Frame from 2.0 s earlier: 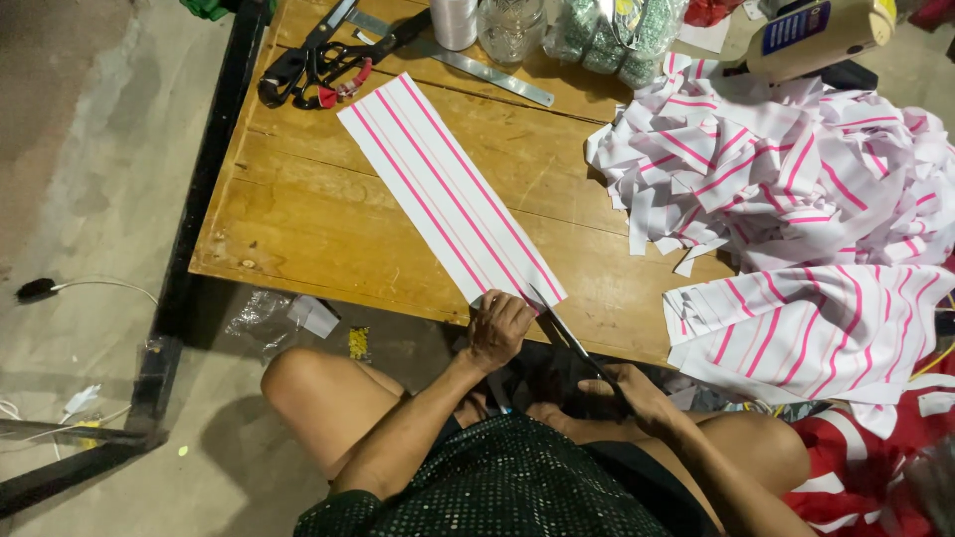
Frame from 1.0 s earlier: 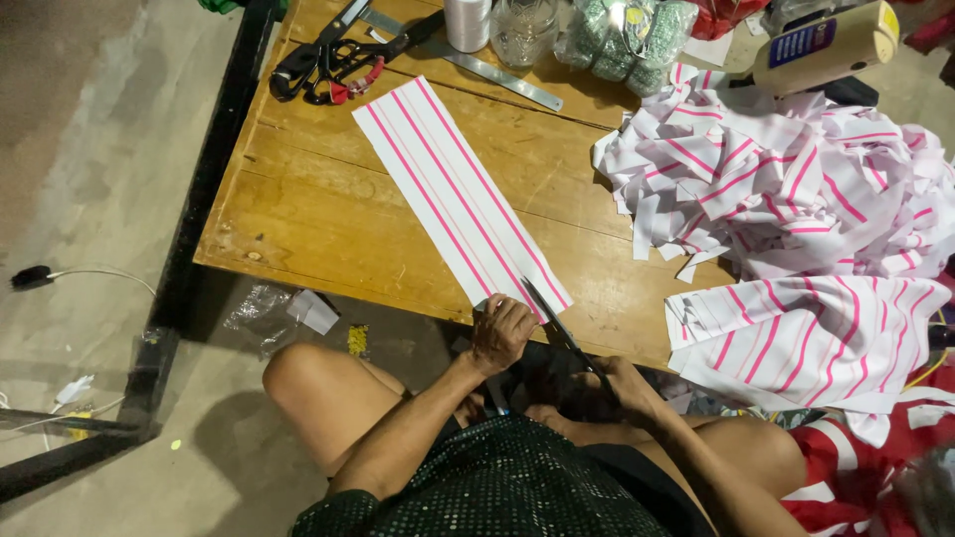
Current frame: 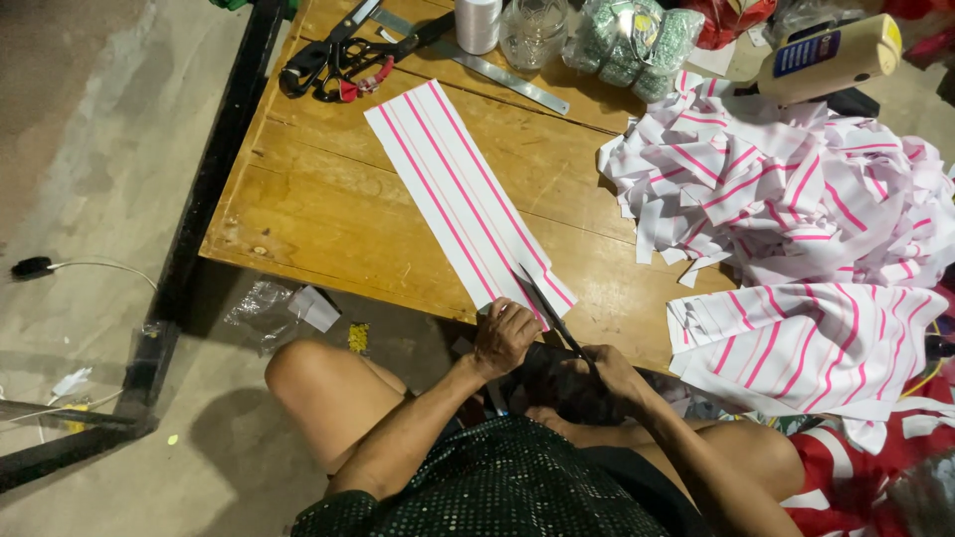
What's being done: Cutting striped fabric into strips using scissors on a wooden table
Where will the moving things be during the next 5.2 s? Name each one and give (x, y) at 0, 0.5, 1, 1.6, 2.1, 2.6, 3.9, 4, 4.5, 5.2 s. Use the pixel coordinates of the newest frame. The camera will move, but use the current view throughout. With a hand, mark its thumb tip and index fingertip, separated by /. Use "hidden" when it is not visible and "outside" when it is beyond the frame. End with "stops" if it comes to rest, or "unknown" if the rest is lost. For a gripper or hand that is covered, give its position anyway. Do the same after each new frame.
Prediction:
large black tailor's scissors: (563, 330) (562, 330) (560, 328) (560, 334) (555, 328) (547, 312) (532, 294) (531, 293) (529, 290) (522, 281)
white fabric panel with pink stripes: (469, 206) (469, 206) (469, 208) (477, 217) (477, 219) (479, 221) (473, 229) stops
left hand: (542, 327)/(537, 329) (543, 329)/(538, 332) (542, 331)/(537, 332) (506, 286)/(487, 248) (499, 289)/(452, 231) (501, 296)/(455, 235) (510, 315)/(460, 250) (510, 316)/(461, 251) (512, 320)/(463, 256) (501, 327)/(465, 260)
right hand: (561, 370)/(577, 380) (551, 368)/(572, 377) (554, 362)/(575, 374) (550, 371)/(567, 382) (547, 358)/(557, 368) (540, 346)/(556, 357) (526, 324)/(545, 340) (529, 323)/(547, 338) (525, 319)/(543, 332) (518, 303)/(537, 320)

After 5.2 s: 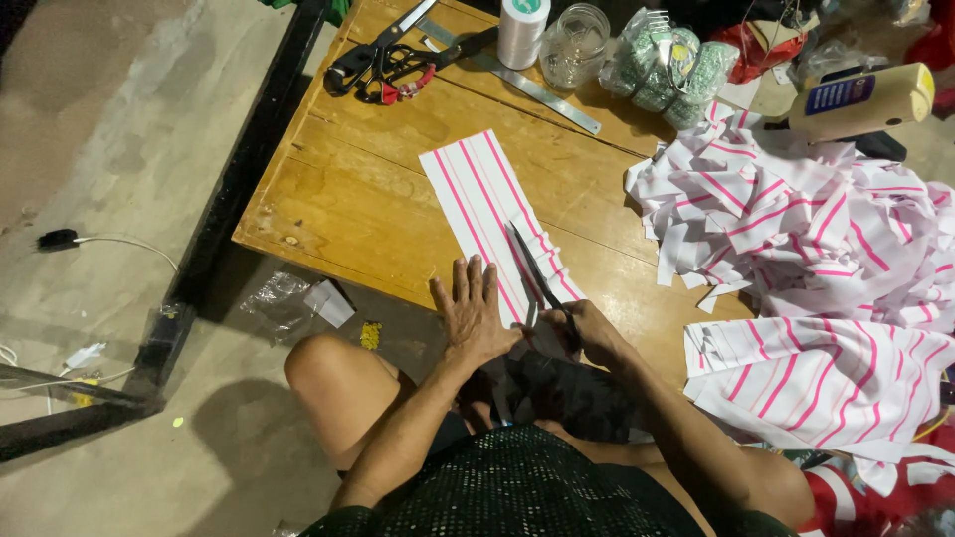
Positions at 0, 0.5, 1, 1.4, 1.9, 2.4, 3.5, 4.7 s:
large black tailor's scissors: (545, 289) (539, 278) (530, 263) (528, 264) (526, 255) (526, 248) (510, 221) (499, 198)
left hand: (521, 333)/(491, 263) (521, 337)/(492, 266) (526, 339)/(492, 267) (499, 242)/(469, 186) (491, 221)/(461, 167) (490, 219)/(461, 165) (488, 221)/(464, 166) (484, 224)/(460, 168)
right hand: (539, 310)/(556, 329) (536, 301)/(550, 318) (524, 284)/(541, 304) (521, 288)/(537, 304) (518, 274)/(539, 294) (515, 268)/(534, 286) (501, 241)/(520, 259) (484, 214)/(505, 234)

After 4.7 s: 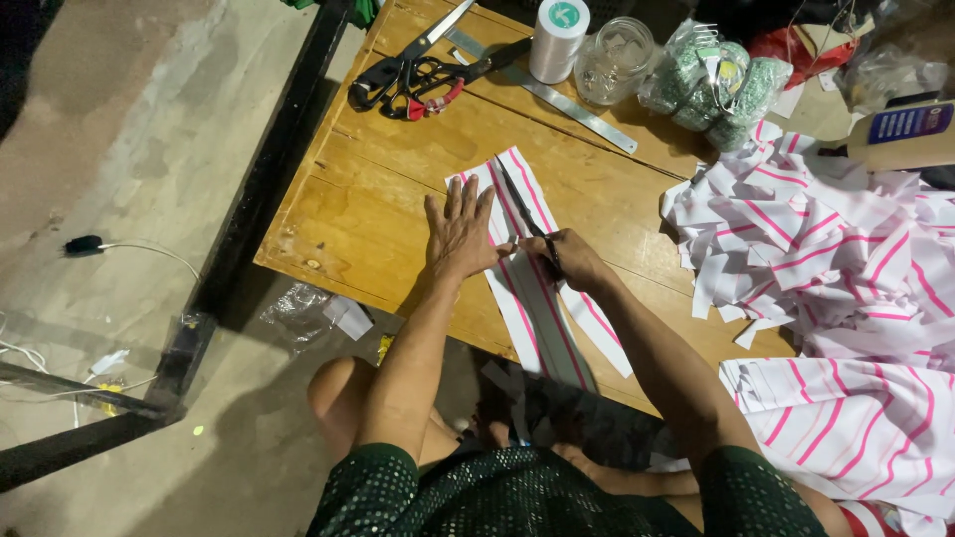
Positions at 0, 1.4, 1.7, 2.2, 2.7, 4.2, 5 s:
large black tailor's scissors: (531, 225) (529, 300) (519, 288) (514, 281) (510, 272) (629, 263) (656, 328)
white fabric panel with pink stripes: (516, 273) (491, 247) (488, 244) (483, 230) (483, 230) (505, 225) (509, 223)
narrow white strip with one pink stripe: (570, 273) (570, 273) (570, 273) (573, 250) outside hidden hidden
left hand: (513, 249)/(490, 189) (468, 202)/(451, 179) (477, 196)/(458, 176) (577, 248)/(579, 239) (893, 253)/(939, 213) (510, 214)/(482, 165) (589, 357)/(584, 346)
right hand: (516, 242)/(536, 263) (550, 350)/(556, 331) (546, 326)/(550, 322) (537, 315)/(541, 316) (540, 314)/(552, 309) (616, 298)/(633, 299) (645, 373)/(657, 377)

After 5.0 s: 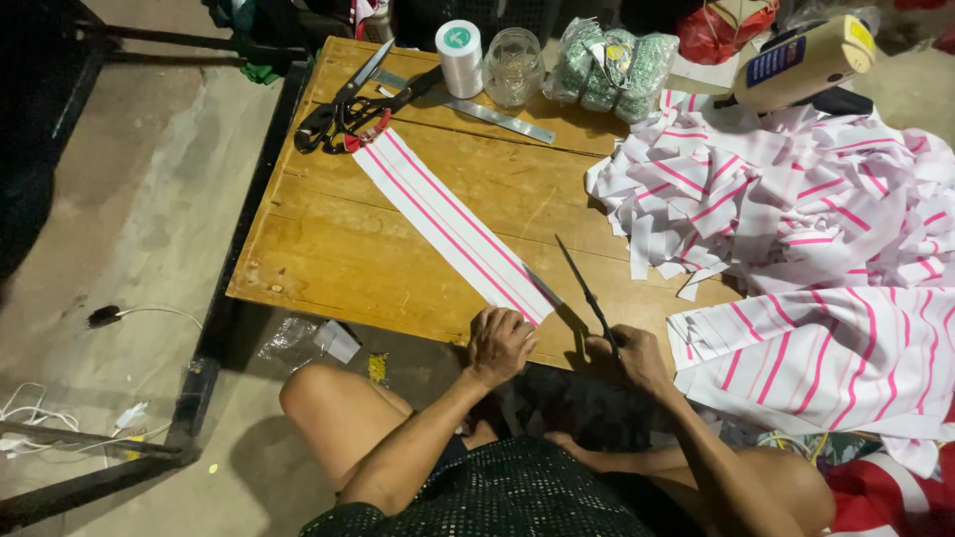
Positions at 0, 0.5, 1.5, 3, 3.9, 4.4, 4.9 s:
large black tailor's scissors: (591, 300) (603, 387) (580, 366) (557, 349) (540, 336) (532, 330) (525, 325)
left hand: (537, 339)/(530, 329) (534, 328)/(527, 332) (536, 335)/(530, 339) (540, 341)/(532, 342) (514, 338)/(469, 283) (517, 343)/(471, 286) (518, 347)/(471, 288)
right hand: (586, 344)/(602, 347) (612, 432)/(639, 433) (594, 405)/(612, 416) (565, 389)/(589, 395) (535, 374)/(561, 384) (530, 366)/(553, 377) (525, 361)/(546, 371)

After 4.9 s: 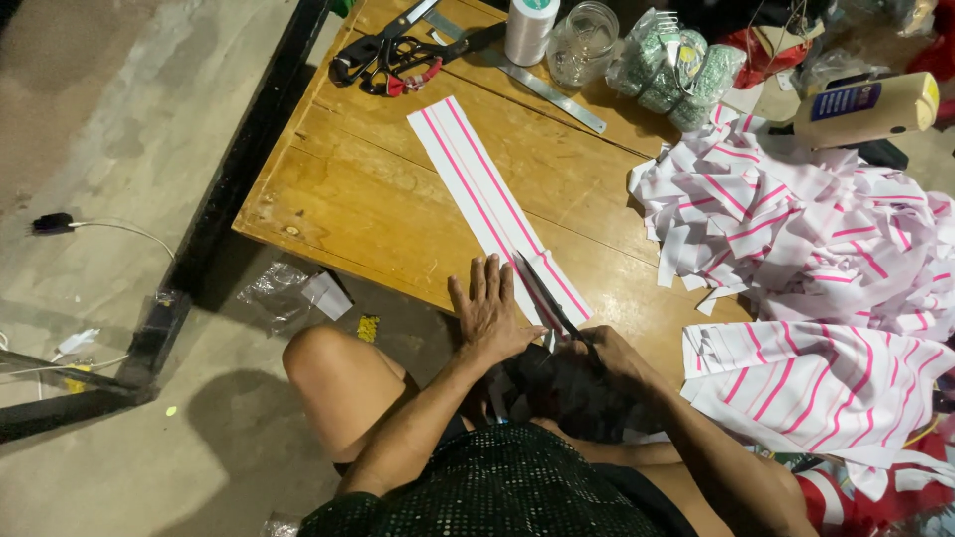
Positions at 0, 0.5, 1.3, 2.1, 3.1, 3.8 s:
large black tailor's scissors: (558, 312) (551, 303) (556, 314) (548, 299) (534, 277) (523, 264)
left hand: (546, 332)/(507, 264) (546, 333)/(507, 266) (547, 336)/(511, 275) (513, 282)/(472, 219) stops
right hand: (556, 347)/(570, 359) (548, 333)/(564, 347) (549, 348)/(568, 361) (545, 329)/(561, 344) (527, 300)/(544, 317) (516, 287)/(534, 304)

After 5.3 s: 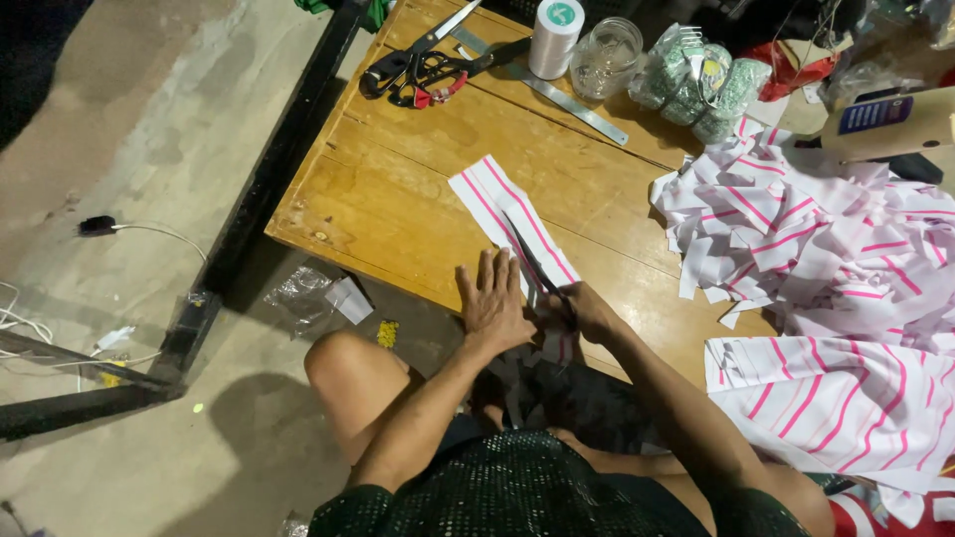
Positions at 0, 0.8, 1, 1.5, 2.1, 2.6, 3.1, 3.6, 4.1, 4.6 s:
large black tailor's scissors: (540, 274) (581, 323) (565, 305) (560, 301) (548, 291) (540, 284) (531, 273) (539, 262) (619, 287) (619, 288)
white fabric panel with pink stripes: (524, 251) (533, 273) (531, 272) (528, 272) (526, 271) (525, 270) (523, 268) (525, 268) (533, 262) (614, 227)
left hand: (529, 325)/(515, 260) (523, 281)/(483, 237) (524, 284)/(483, 238) (522, 285)/(484, 237) (521, 285)/(484, 238) (522, 286)/(485, 238) (523, 286)/(485, 238) (519, 285)/(491, 235) (522, 255)/(523, 235) (653, 173)/(653, 179)
right hand: (536, 304)/(551, 318) (571, 351)/(587, 362) (562, 337)/(579, 350) (560, 335)/(577, 346) (551, 321)/(569, 335) (547, 312)/(557, 326) (538, 303)/(551, 316) (543, 294)/(558, 307) (629, 330)/(632, 318) (623, 329)/(633, 326)

